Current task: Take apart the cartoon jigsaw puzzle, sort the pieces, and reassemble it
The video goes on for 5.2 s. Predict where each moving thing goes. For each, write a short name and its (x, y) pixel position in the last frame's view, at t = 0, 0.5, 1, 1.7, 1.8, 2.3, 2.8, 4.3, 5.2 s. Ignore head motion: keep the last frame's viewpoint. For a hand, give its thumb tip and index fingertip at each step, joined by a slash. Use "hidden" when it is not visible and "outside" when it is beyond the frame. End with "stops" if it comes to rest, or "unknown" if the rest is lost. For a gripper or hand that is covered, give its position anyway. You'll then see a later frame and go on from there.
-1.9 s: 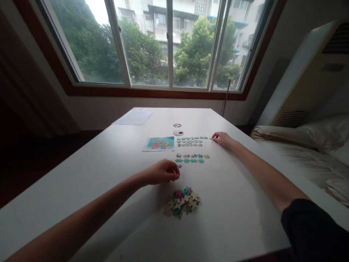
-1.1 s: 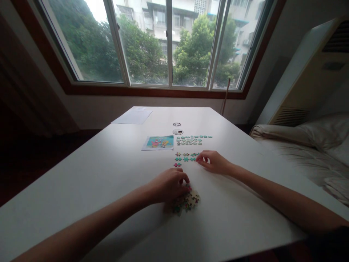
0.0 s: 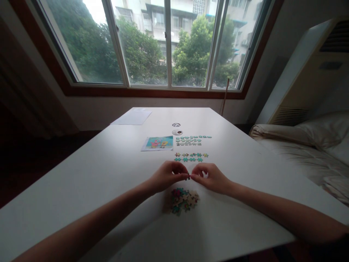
teal puzzle piece: (189, 177) (189, 166) (185, 167) stops
magenta puzzle piece: (177, 194) (177, 194) (177, 194) (176, 192) (182, 183) (186, 179) (194, 167) stops
pink and pale blue puzzle piece: hidden hidden hidden hidden hidden hidden hidden (186, 183) (202, 166)
left hand: (190, 177)/(187, 178) (173, 167)/(171, 167) (170, 182)/(169, 182) (175, 193)/(174, 192) (178, 187)/(177, 187) (183, 180)/(182, 180) (175, 192)/(176, 191) (187, 181)/(184, 182) (179, 195)/(179, 194)
right hand: (192, 177)/(193, 179) (193, 166)/(194, 170) (188, 168)/(186, 167) (192, 174)/(190, 175) (191, 176)/(190, 177) (190, 178)/(190, 181) (199, 166)/(201, 169) (190, 182)/(190, 184) (206, 164)/(207, 168)

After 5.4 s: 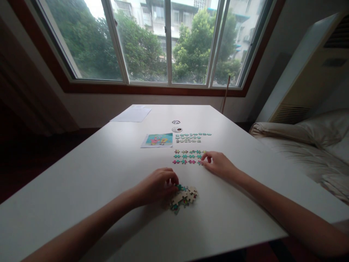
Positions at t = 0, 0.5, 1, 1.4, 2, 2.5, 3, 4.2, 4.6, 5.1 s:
teal puzzle piece: (179, 187) (184, 180) (202, 152) (207, 153) (206, 157) stops
teal patterned puzzle piece: hidden hidden (177, 188) (176, 181) (176, 181) (178, 179) (187, 180) (212, 152) stops
red and green puzzle piece: hidden hidden hidden hidden hidden hidden hidden hidden (183, 188) (188, 180)
left hand: (176, 189)/(177, 188) (183, 181)/(181, 182) (177, 179)/(177, 179) (174, 179)/(175, 182) (174, 184)/(175, 183) (175, 181)/(175, 181) (185, 181)/(183, 180) (179, 208)/(178, 200) (178, 188)/(178, 193) (184, 183)/(184, 185)
right hand: (203, 162)/(203, 162) (189, 181)/(189, 182) (204, 154)/(204, 157) (210, 152)/(212, 155) (209, 158)/(209, 158) (205, 161)/(203, 161) (190, 178)/(191, 179) (214, 152)/(214, 152) (206, 158)/(204, 158) (192, 180)/(193, 181)

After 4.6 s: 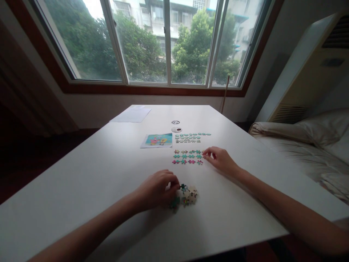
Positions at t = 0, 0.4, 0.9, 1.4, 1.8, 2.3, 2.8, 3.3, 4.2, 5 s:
red and green puzzle piece: (182, 187) (187, 179) (189, 174) (190, 168) (202, 150) (208, 162) stops
green multicolored puzzle piece: hidden hidden (183, 177) (182, 177) (180, 177) (178, 174) (185, 178) (195, 164) (212, 161) (213, 162)
light blue patterned puzzle piece: hidden hidden hidden (184, 189) (184, 189) (184, 189) (184, 189) (184, 189) (180, 184) (181, 180)
left hand: (177, 187)/(178, 191) (183, 182)/(184, 184) (183, 181)/(185, 177) (181, 178)/(183, 174) (178, 178)/(181, 173) (178, 174)/(178, 174) (185, 180)/(183, 180) (182, 180)/(183, 178) (178, 186)/(180, 183) (177, 181)/(178, 181)
right hand: (205, 157)/(203, 157) (191, 179)/(191, 180) (193, 174)/(195, 177) (195, 167)/(197, 170) (207, 152)/(207, 155) (212, 162)/(217, 166) (190, 177)/(191, 179) (198, 163)/(199, 166) (211, 161)/(210, 160) (212, 162)/(212, 163)

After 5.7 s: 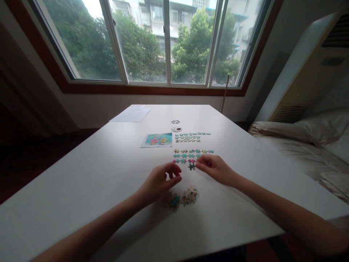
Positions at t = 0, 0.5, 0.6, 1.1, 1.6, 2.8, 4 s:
light blue patterned puzzle piece: (192, 167) (212, 154) (217, 158) (220, 163) hidden hidden (219, 163)
pink puzzle piece: hidden hidden hidden (167, 198) (171, 186) (194, 160) (227, 163)
left hand: (180, 178)/(180, 176) (171, 189)/(172, 189) (169, 197)/(170, 194) (163, 207)/(170, 198) (172, 188)/(172, 189) (174, 186)/(174, 184) (171, 174)/(174, 177)
right hand: (197, 165)/(198, 169) (214, 153)/(217, 157) (218, 157)/(223, 160) (221, 161)/(228, 165) (207, 161)/(210, 164) (197, 162)/(198, 167) (225, 162)/(230, 163)

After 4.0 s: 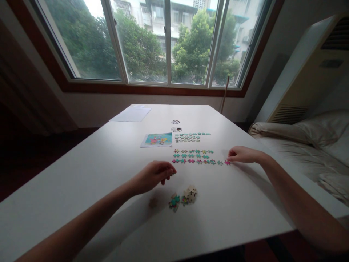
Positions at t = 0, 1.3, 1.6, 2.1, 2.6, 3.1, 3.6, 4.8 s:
beige and green puzzle piece: (173, 172) (205, 139) stops
green puzzle piece: (154, 202) hidden (153, 190) (153, 183) (166, 173) (186, 183) (206, 146) (204, 136)
left hand: (172, 173)/(175, 176) (149, 206)/(154, 201) (153, 190)/(157, 189) (154, 186)/(153, 181) (168, 172)/(166, 177) (185, 178)/(186, 174) (173, 180)/(173, 185) (172, 205)/(171, 198)
right hand: (226, 161)/(230, 162) (207, 139)/(208, 143) (206, 139)/(207, 139) (204, 140)/(204, 140) (198, 165)/(196, 166) (190, 183)/(190, 185) (209, 148)/(209, 151) (205, 136)/(206, 137)

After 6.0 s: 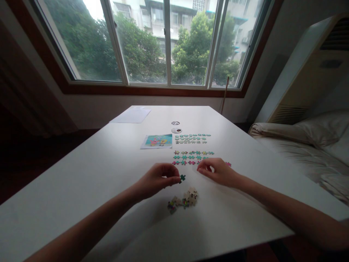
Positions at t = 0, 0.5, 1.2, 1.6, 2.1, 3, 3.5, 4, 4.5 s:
turquoise puzzle piece: (183, 178) (188, 191) (210, 146) (209, 144) (217, 156) stops
yellowish patterned puzzle piece: hidden hidden hidden (169, 192) (167, 191) (182, 188) (189, 191) (210, 141) (213, 143)
left hand: (181, 181)/(177, 183) (185, 191)/(184, 192) (175, 212)/(177, 194) (169, 194)/(170, 195) (165, 196)/(166, 193) (181, 185)/(179, 187) (186, 186)/(186, 185) (177, 186)/(178, 189) (176, 207)/(178, 199)
right hand: (199, 170)/(198, 172) (191, 194)/(192, 195) (213, 148)/(212, 150) (214, 146)/(213, 149) (218, 158)/(222, 161) (195, 184)/(193, 182) (194, 191)/(193, 192) (213, 145)/(212, 147) (213, 144)/(215, 145)

